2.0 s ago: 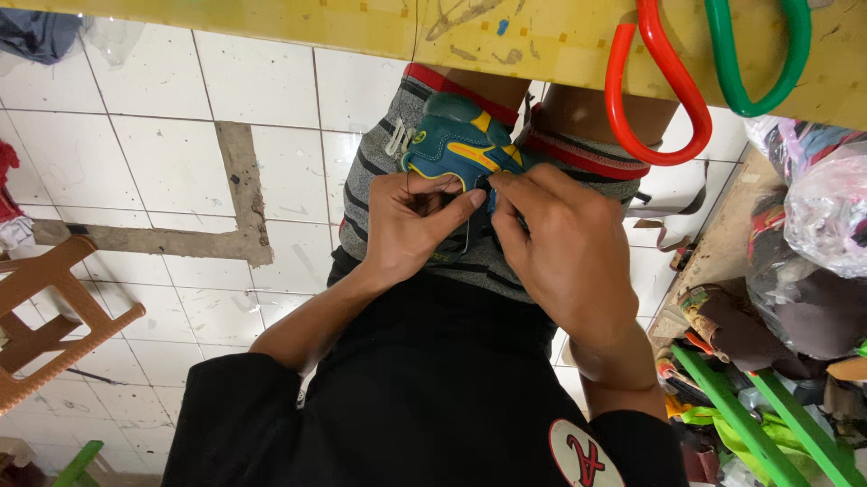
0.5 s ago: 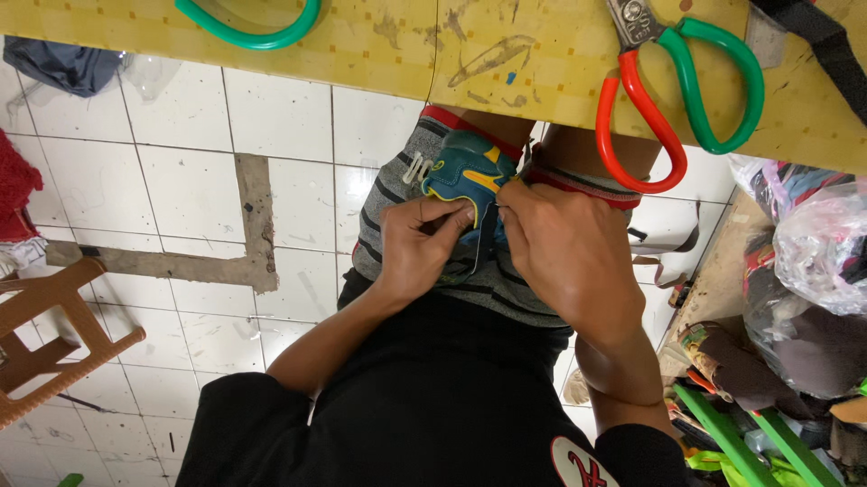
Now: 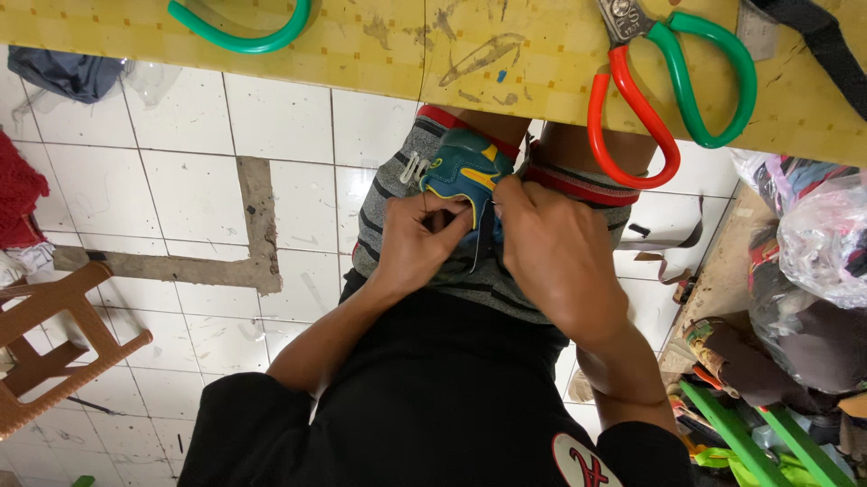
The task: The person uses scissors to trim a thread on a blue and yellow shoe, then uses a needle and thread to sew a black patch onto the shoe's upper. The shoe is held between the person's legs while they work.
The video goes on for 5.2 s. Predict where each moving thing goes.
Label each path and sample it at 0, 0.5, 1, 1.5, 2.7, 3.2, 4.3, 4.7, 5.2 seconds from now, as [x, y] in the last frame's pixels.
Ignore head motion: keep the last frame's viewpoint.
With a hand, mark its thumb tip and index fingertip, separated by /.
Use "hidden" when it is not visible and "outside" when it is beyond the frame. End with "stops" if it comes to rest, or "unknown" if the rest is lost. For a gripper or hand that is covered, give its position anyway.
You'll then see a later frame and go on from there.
left hand: [476, 210]/[474, 209] [472, 210]/[471, 206] [470, 213]/[462, 213] [478, 207]/[465, 219] [444, 202]/[434, 250] [462, 215]/[468, 206] [474, 209]/[468, 219] [475, 222]/[463, 235] [467, 210]/[459, 237]
right hand: [505, 201]/[511, 220] [511, 207]/[521, 236] [522, 225]/[515, 227] [522, 215]/[514, 207] [508, 217]/[509, 198] [518, 208]/[515, 210] [504, 207]/[501, 206] [502, 206]/[499, 205] [562, 228]/[550, 201]

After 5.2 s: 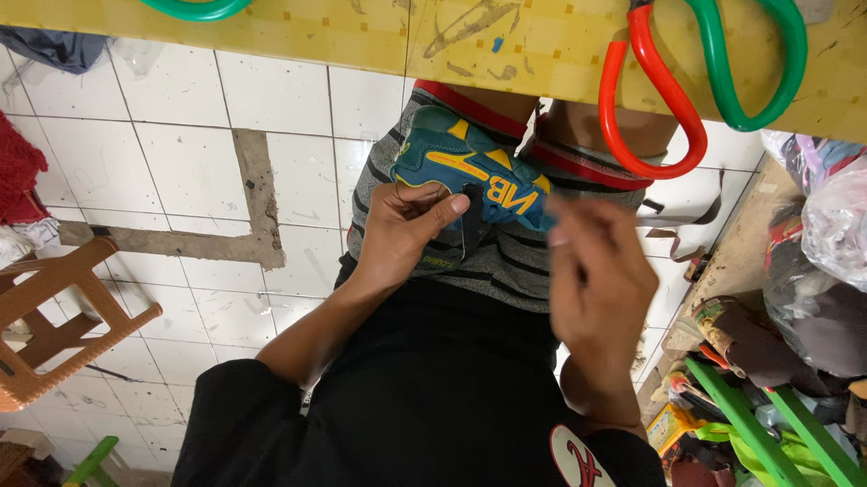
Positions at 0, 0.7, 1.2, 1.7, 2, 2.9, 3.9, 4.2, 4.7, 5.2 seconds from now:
blue and yellow shoe: [469, 168] [469, 166] [468, 165] [465, 165] [468, 171] [465, 160] [480, 150] [477, 154] [472, 157] [463, 169]
sewing awl needle: hidden [487, 201] [486, 199] [487, 200] [494, 203] [515, 207] [514, 195] [508, 195] [508, 212] [508, 229]
left hand: [462, 198]/[453, 227] [463, 199]/[455, 224] [468, 200]/[451, 230] [473, 205]/[455, 238] [483, 213]/[462, 245] [454, 216]/[458, 208] [470, 213]/[489, 187] [472, 220]/[485, 187] [454, 196]/[467, 187] [456, 204]/[463, 201]
right hand: [564, 226]/[552, 194] [493, 204]/[484, 191] [492, 206]/[479, 197] [494, 200]/[483, 205] [501, 202]/[493, 214] [506, 192]/[499, 205] [522, 191]/[518, 195] [514, 189]/[513, 196] [502, 200]/[495, 207] [529, 231]/[514, 238]

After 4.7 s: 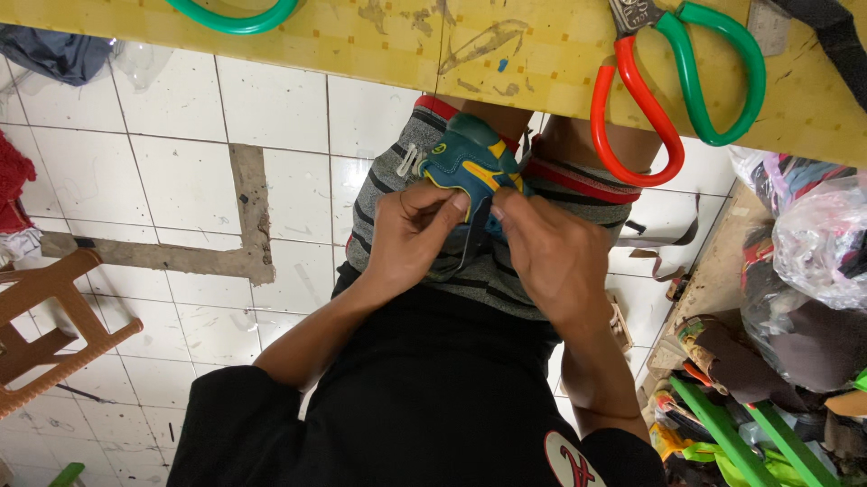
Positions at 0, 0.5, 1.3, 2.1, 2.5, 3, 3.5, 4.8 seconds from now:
blue and yellow shoe: [474, 165] [466, 176] [459, 170] [467, 189] [454, 174] [464, 167] [470, 169] [470, 173]
left hand: [457, 200]/[469, 193] [459, 208]/[465, 206] [453, 201]/[454, 199] [443, 193]/[407, 221] [438, 192]/[440, 223] [417, 189]/[435, 195] [459, 209]/[472, 192] [444, 205]/[460, 193]
right hand: [504, 203]/[497, 210] [529, 231]/[515, 238] [508, 193]/[496, 180] [647, 242]/[645, 259] [497, 208]/[502, 188] [499, 211]/[494, 207] [512, 206]/[507, 205] [528, 193]/[522, 196]

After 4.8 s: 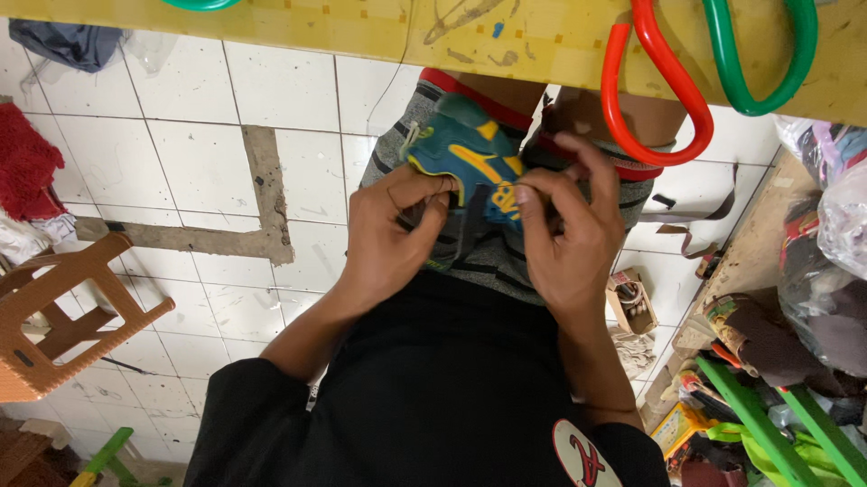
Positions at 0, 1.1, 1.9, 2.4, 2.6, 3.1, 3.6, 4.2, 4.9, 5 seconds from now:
sewing awl needle: hidden hidden [484, 188] [488, 189] [488, 190] [513, 205] [522, 206] [537, 194] [505, 181] [502, 182]
left hand: [441, 190]/[458, 177] [459, 186]/[448, 210] [462, 190]/[447, 212] [465, 192]/[446, 216] [470, 194]/[452, 217] [486, 210]/[482, 202] [481, 207]/[484, 199] [458, 205]/[469, 194] [443, 203]/[449, 200] [456, 188]/[460, 183]
right hand: [531, 176]/[525, 179] [613, 183]/[603, 168] [496, 196]/[481, 173] [499, 198]/[484, 176] [503, 199]/[488, 179] [512, 202]/[494, 194] [504, 186]/[495, 186] [517, 179]/[507, 180] [517, 183]/[509, 179] [510, 187]/[502, 184]

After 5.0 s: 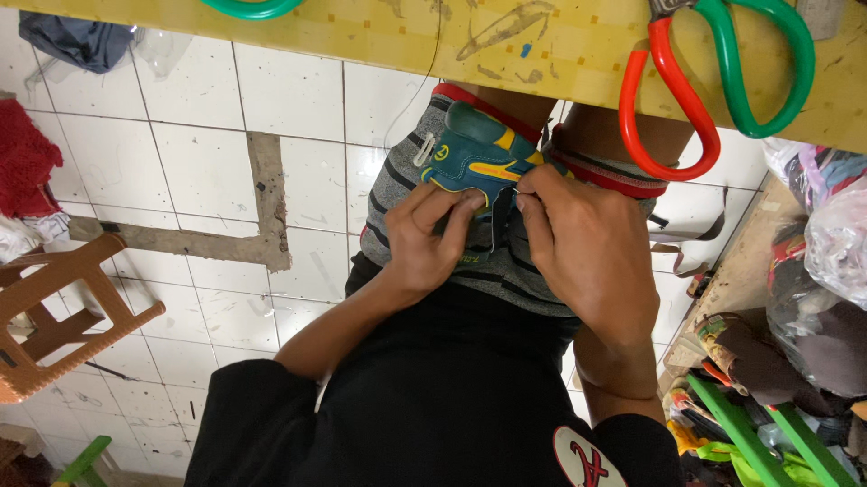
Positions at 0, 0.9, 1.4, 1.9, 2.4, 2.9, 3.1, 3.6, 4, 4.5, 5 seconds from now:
blue and yellow shoe: [484, 158] [484, 159] [492, 152] [497, 151] [491, 149] [490, 142] [499, 146] [492, 145] [487, 145] [495, 143] [503, 146]
sewing awl needle: [520, 192] [553, 199] [571, 203] [577, 195] [571, 225] hidden hidden hidden hidden [570, 223] [593, 220]
left hand: [472, 197]/[477, 192] [477, 185]/[479, 203] [480, 174]/[489, 193] [483, 183]/[467, 209] [481, 171]/[465, 208] [488, 173]/[469, 213] [490, 171]/[471, 212] [488, 175]/[464, 216] [487, 175]/[458, 215] [477, 180]/[455, 205] [460, 206]/[469, 199]
right hand: [528, 196]/[519, 194] [518, 189]/[518, 192] [577, 204]/[562, 200] [569, 197]/[562, 194] [543, 191]/[537, 186] [550, 156]/[546, 153] [561, 169]/[561, 167] [560, 157]/[554, 143] [550, 155]/[536, 139] [542, 217]/[542, 213] [574, 201]/[577, 169]

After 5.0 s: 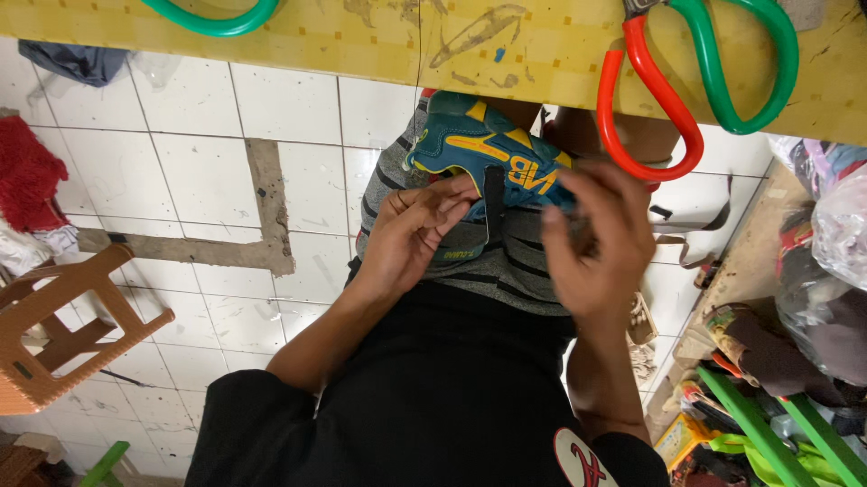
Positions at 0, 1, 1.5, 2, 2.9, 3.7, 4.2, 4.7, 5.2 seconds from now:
blue and yellow shoe: [488, 152] [474, 153] [468, 159] [476, 155] [486, 162] [485, 163] [483, 165] [477, 164] [474, 147]
sewing awl needle: [577, 225] [528, 199] [522, 205] [542, 205] [510, 209] [506, 203] [504, 201] [512, 204] [525, 185]
left hand: [447, 212]/[456, 206] [473, 188]/[470, 205] [462, 183]/[473, 194] [474, 179]/[481, 200] [488, 197]/[477, 204] [492, 197]/[479, 208] [489, 202]/[478, 209] [491, 202]/[480, 212] [445, 203]/[453, 201]
right hand: [558, 205]/[559, 174] [530, 188]/[526, 192] [519, 194]/[516, 198] [539, 192]/[539, 192] [520, 218]/[508, 192] [516, 209]/[503, 188] [515, 208]/[501, 196] [508, 194]/[502, 189] [520, 177]/[512, 183]

